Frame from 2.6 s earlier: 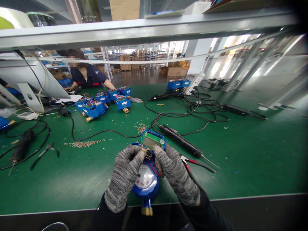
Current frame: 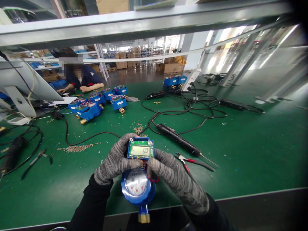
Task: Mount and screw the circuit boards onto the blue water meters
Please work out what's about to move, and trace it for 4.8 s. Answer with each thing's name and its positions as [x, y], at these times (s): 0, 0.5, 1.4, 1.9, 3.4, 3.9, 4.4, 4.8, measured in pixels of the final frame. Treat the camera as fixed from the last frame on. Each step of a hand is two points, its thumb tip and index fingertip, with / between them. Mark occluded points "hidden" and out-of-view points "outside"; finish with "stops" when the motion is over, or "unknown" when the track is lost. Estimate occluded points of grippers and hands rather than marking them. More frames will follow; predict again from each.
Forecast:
blue water meter with dial and brass fitting: [138, 181] [136, 179] [137, 181] [141, 183] [142, 184] stops
green LCD circuit board in blue tray: [141, 150] [135, 153] [143, 159] [149, 160] [150, 159] [151, 160] stops
red-handled cutting pliers: [186, 162] [185, 164] [190, 160] [178, 164] [177, 168] stops
left hand: [141, 164]/[137, 138] [136, 168]/[135, 142] [139, 173]/[148, 147] [145, 177]/[155, 150] [146, 177]/[155, 150] stops
right hand: [147, 162]/[139, 155] [189, 182]/[181, 156] [198, 160]/[190, 144] [203, 153]/[179, 148] [199, 161]/[180, 155] [192, 152]/[177, 147] [191, 155]/[175, 145] [185, 152]/[172, 146]

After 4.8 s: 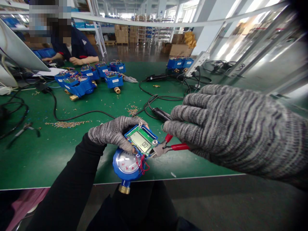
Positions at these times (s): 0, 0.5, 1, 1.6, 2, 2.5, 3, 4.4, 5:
blue water meter with dial and brass fitting: [128, 161] [129, 161] [129, 161] [129, 161] [130, 161] [128, 161] [130, 162] [138, 168] [138, 168]
green LCD circuit board in blue tray: [141, 140] [141, 140] [141, 141] [142, 141] [142, 141] [141, 140] [144, 142] [139, 149] [139, 149]
red-handled cutting pliers: [167, 146] [167, 147] [167, 148] [168, 149] [167, 149] [168, 151] [175, 156] [177, 153] [171, 151]
left hand: [135, 155]/[149, 131] [135, 154]/[149, 131] [134, 157]/[149, 132] [134, 157]/[150, 131] [135, 159]/[150, 132] [134, 158]/[148, 131] [137, 158]/[150, 132] [138, 158]/[138, 135] [135, 155]/[135, 139]
right hand: [180, 129]/[165, 125] [182, 129]/[167, 126] [177, 134]/[170, 128] [180, 134]/[173, 129] [179, 139]/[171, 131] [185, 142]/[176, 135] [197, 148]/[183, 143] [186, 154]/[182, 144] [178, 154]/[176, 143]

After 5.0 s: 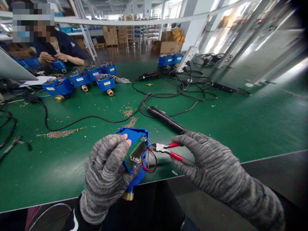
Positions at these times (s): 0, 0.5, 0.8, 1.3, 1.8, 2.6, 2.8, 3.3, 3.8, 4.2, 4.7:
red-handled cutting pliers: [168, 150] [165, 151] [174, 141] [156, 134] [163, 141] [170, 147] [169, 146] [163, 143] [157, 144] [153, 144] [166, 137]
left hand: [132, 159]/[129, 143] [131, 158]/[127, 145] [132, 156]/[126, 140] [134, 158]/[128, 143] [135, 156]/[127, 139] [132, 156]/[126, 138] [134, 157]/[128, 140] [134, 155]/[132, 140] [135, 155]/[132, 139] [134, 154]/[131, 135] [135, 154]/[130, 135]
right hand: [176, 152]/[173, 142] [173, 156]/[171, 147] [174, 146]/[175, 139] [146, 143]/[149, 140] [156, 139]/[156, 136] [173, 147]/[172, 136] [179, 143]/[173, 133] [170, 129]/[164, 131] [164, 134]/[159, 138] [159, 134]/[154, 133] unknown

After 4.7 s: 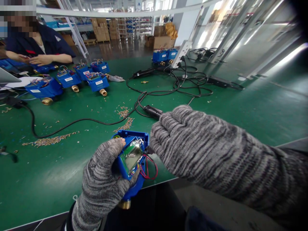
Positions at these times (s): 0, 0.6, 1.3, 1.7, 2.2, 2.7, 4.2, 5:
blue water meter with dial and brass fitting: [136, 181] [134, 180] [136, 181] [136, 181] [137, 179] [137, 180] [129, 180] [127, 173]
green LCD circuit board in blue tray: [131, 157] [129, 157] [132, 161] [133, 162] [135, 163] [136, 163] [124, 145] [114, 137]
red-handled cutting pliers: [164, 140] [174, 133] [168, 154] [165, 156] [165, 158] [165, 158] [191, 168] [191, 168]
left hand: [131, 161]/[125, 142] [129, 163]/[121, 143] [129, 165]/[126, 145] [129, 164]/[130, 147] [126, 167]/[130, 152] [124, 170]/[129, 157] [129, 155]/[111, 133] [124, 144]/[103, 127]

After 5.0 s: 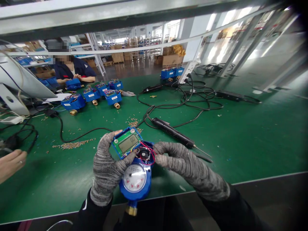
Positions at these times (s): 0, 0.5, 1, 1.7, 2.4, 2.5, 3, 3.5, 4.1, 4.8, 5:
green LCD circuit board in blue tray: [127, 144] [124, 146] [131, 145] [131, 148] [130, 148] [131, 148] [131, 152] [127, 149] [127, 145] [129, 146] [133, 149]
left hand: [134, 150]/[118, 135] [129, 157]/[117, 137] [136, 155]/[124, 135] [135, 160]/[124, 137] [133, 160]/[122, 137] [133, 160]/[122, 137] [135, 164]/[123, 139] [132, 162]/[119, 137] [131, 158]/[121, 134] [135, 159]/[123, 135] [137, 162]/[125, 136]
right hand: [155, 158]/[155, 157] [155, 141]/[153, 145] [151, 147]/[145, 150] [150, 147]/[150, 148] [147, 140]/[146, 141] [147, 144]/[146, 144] [146, 150]/[148, 153] [141, 148]/[141, 152] [131, 146]/[130, 150] unknown

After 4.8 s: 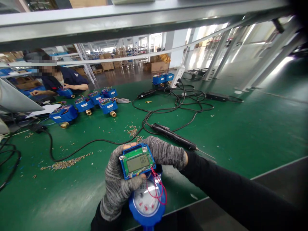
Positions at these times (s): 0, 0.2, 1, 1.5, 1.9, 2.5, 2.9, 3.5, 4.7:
green LCD circuit board in blue tray: [137, 162] [142, 164] [139, 161] [141, 162] [142, 163] [130, 158] [131, 158] [136, 162] [131, 162]
left hand: [146, 175]/[129, 149] [148, 178]/[132, 150] [146, 173]/[128, 150] [145, 172]/[129, 151] [146, 171]/[131, 151] [140, 168]/[122, 150] [140, 168]/[120, 150] [141, 176]/[127, 150] [138, 173]/[123, 148]

